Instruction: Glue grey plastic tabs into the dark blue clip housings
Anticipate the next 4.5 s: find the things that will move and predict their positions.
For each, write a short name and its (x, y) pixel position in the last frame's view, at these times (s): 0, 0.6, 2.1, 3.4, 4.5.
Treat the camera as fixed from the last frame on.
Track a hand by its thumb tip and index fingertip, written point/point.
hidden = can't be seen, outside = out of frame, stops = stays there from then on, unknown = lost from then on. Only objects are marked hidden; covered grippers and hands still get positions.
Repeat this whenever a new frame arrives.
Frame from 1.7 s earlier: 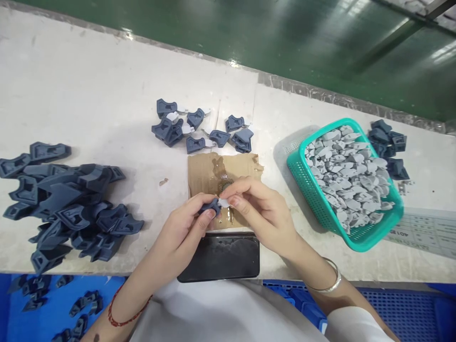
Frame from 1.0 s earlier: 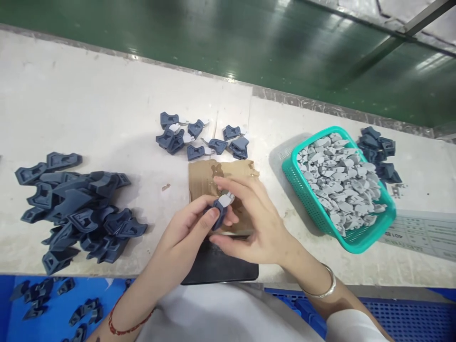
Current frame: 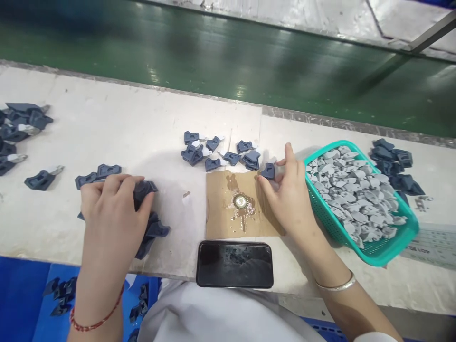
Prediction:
grey plastic tab: (278, 169) (267, 157) stops
dark blue clip housing: (145, 189) (200, 205) (227, 212) (228, 216) (224, 199)
grey plastic tab: hidden hidden (247, 199) (238, 212) (231, 191)
left hand: (153, 188)/(151, 180) (206, 195)/(202, 197) (231, 215)/(235, 212) (233, 217)/(243, 216) (232, 197)/(229, 198)
right hand: (261, 175)/(283, 141) (318, 181)/(313, 184) (248, 200)/(244, 199) (239, 210)/(236, 213) (236, 221)/(240, 178)

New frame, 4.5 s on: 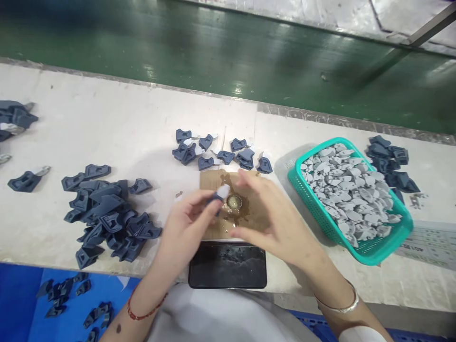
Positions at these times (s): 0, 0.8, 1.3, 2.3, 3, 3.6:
dark blue clip housing: (214, 199) (178, 165) stops
grey plastic tab: (223, 191) (192, 165) stops
dark blue clip housing: (140, 186) (142, 187) (155, 180) (207, 208) (215, 218) (217, 213)
grey plastic tab: hidden hidden (308, 167) (236, 201) (237, 201) (240, 207)
left hand: (224, 198)/(221, 199) (149, 189)/(144, 179) (159, 183)/(151, 167) (212, 211)/(206, 205) (222, 221)/(211, 211) (220, 217)/(215, 212)
right hand: (228, 222)/(230, 178) (308, 174)/(299, 171) (305, 169)/(306, 165) (237, 205)/(231, 202) (237, 204)/(235, 199) (238, 208)/(239, 204)

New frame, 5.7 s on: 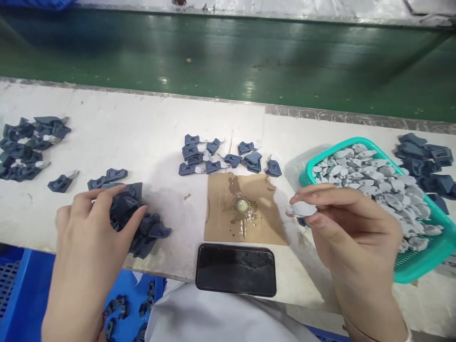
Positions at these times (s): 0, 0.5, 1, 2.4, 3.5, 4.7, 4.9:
grey plastic tab: (303, 209) (261, 218) (272, 208) (270, 214) (234, 227) (220, 186) hidden
dark blue clip housing: (123, 204) (193, 223) (217, 218) (210, 235) (220, 233) (203, 188) hidden
left hand: (137, 201)/(127, 182) (191, 229)/(203, 210) (215, 225)/(220, 210) (209, 241)/(220, 227) (222, 236)/(230, 228) (208, 192)/(211, 182) (217, 173)/(210, 140)
right hand: (301, 211)/(307, 203) (262, 222)/(263, 215) (270, 211)/(273, 203) (269, 218)/(272, 209) (237, 230)/(234, 233) (263, 206)/(262, 187) (275, 198)/(270, 186)

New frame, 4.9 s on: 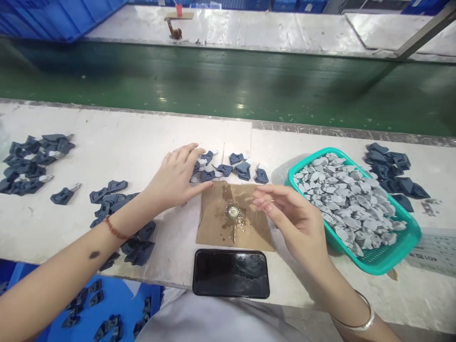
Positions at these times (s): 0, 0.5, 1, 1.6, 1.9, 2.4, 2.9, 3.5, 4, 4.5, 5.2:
bunch of blue clips with grey tabs: (202, 165) (185, 145) (60, 145) (46, 147) (46, 147) (46, 147) hidden hidden hidden hidden hidden
small bunch of blue clips with grey tabs: (237, 166) (237, 166) (237, 166) (237, 166) (252, 172) (188, 143) (75, 145) hidden hidden hidden hidden
dark blue clip housing: hidden hidden hidden hidden hidden hidden hidden (122, 182) (127, 183) (134, 178) (199, 232)
grey plastic tab: hidden hidden hidden hidden hidden hidden hidden hidden hidden (301, 174) (238, 200)
left hand: (212, 182)/(205, 153) (196, 156)/(198, 147) (90, 157)/(93, 152) (242, 185)/(259, 150) (261, 180)/(271, 174) (193, 150)/(196, 146) (93, 156)/(91, 139) (133, 177)/(135, 179) (138, 182)/(140, 178) (143, 179)/(146, 170) (189, 242)/(210, 228)
right hand: (261, 202)/(255, 191) (253, 199)/(247, 195) (254, 195)/(248, 194) (303, 188)/(295, 182) (303, 186)/(295, 182) (304, 185)/(296, 180) (321, 182)/(314, 174) (309, 187)/(310, 174) (307, 180)/(305, 175) (298, 176)/(297, 175) (237, 197)/(234, 199)

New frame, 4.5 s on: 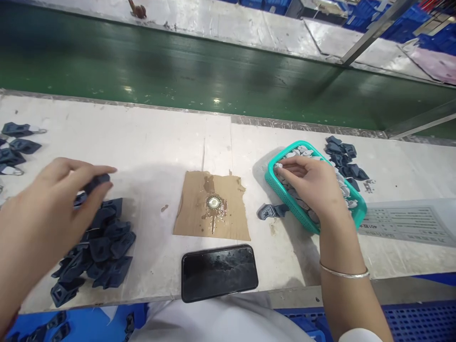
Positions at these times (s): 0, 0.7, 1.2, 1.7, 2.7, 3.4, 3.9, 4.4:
dark blue clip housing: (97, 184) (186, 237) (187, 227) (193, 225) (202, 230) (199, 234) (197, 236) (253, 197)
grey plastic tab: (279, 167) (224, 198) (210, 210) (212, 209) (208, 218) (207, 223) (206, 228) (262, 195)
left hand: (110, 185)/(113, 173) (174, 250)/(197, 230) (189, 229)/(189, 219) (195, 226)/(198, 218) (202, 230)/(205, 225) (201, 232)/(204, 231) (203, 234)/(207, 231) (130, 241)/(124, 219)
right hand: (276, 169)/(275, 168) (223, 195)/(220, 198) (213, 210)/(210, 216) (213, 207)/(211, 214) (207, 214)/(206, 220) (206, 219)/(211, 227) (204, 225)/(215, 238) (264, 196)/(266, 204)

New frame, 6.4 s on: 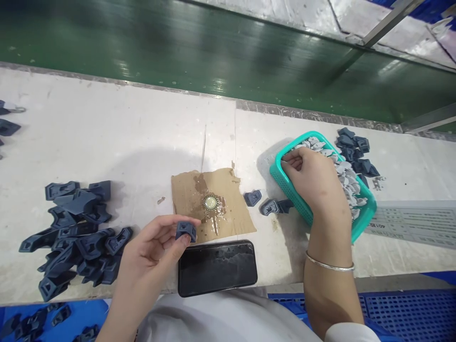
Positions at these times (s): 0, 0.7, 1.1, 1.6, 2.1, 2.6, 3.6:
dark blue clip housing: (186, 231) (188, 227) (193, 221) (195, 220) (198, 220) (201, 222) (200, 232)
grey plastic tab: hidden (276, 170) (231, 193) (208, 203) (216, 204) (207, 215) (202, 218)
left hand: (188, 230)/(188, 226) (190, 224)/(194, 222) (197, 220)/(204, 214) (198, 221)/(207, 212) (195, 221)/(210, 217) (200, 222)/(214, 226) (204, 220)/(216, 234)
right hand: (285, 165)/(281, 164) (275, 164)/(270, 164) (227, 184)/(239, 199) (207, 201)/(217, 214) (212, 193)/(223, 209) (203, 204)/(215, 222) (193, 246)/(182, 209)

